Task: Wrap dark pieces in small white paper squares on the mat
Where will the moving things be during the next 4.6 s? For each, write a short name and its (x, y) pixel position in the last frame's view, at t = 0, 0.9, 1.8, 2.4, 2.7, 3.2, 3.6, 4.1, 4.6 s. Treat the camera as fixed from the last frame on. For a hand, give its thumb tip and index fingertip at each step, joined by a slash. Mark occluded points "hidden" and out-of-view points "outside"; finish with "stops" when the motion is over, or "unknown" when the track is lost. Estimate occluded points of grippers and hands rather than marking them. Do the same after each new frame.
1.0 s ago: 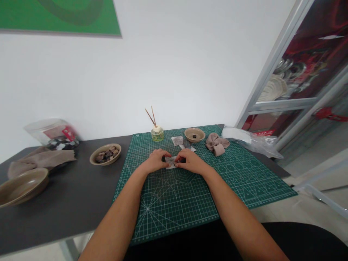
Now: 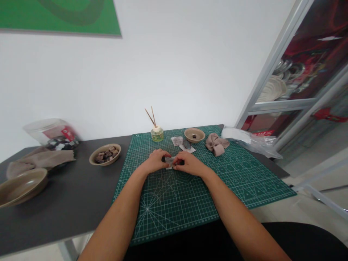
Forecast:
right hand: (176, 168)/(176, 166) (179, 165)/(179, 164) (176, 160)/(176, 159) (175, 160)/(175, 158) (176, 159)/(177, 158) (176, 159)/(176, 158) (177, 159)/(178, 158) (177, 161)/(177, 160) (178, 163)/(178, 161)

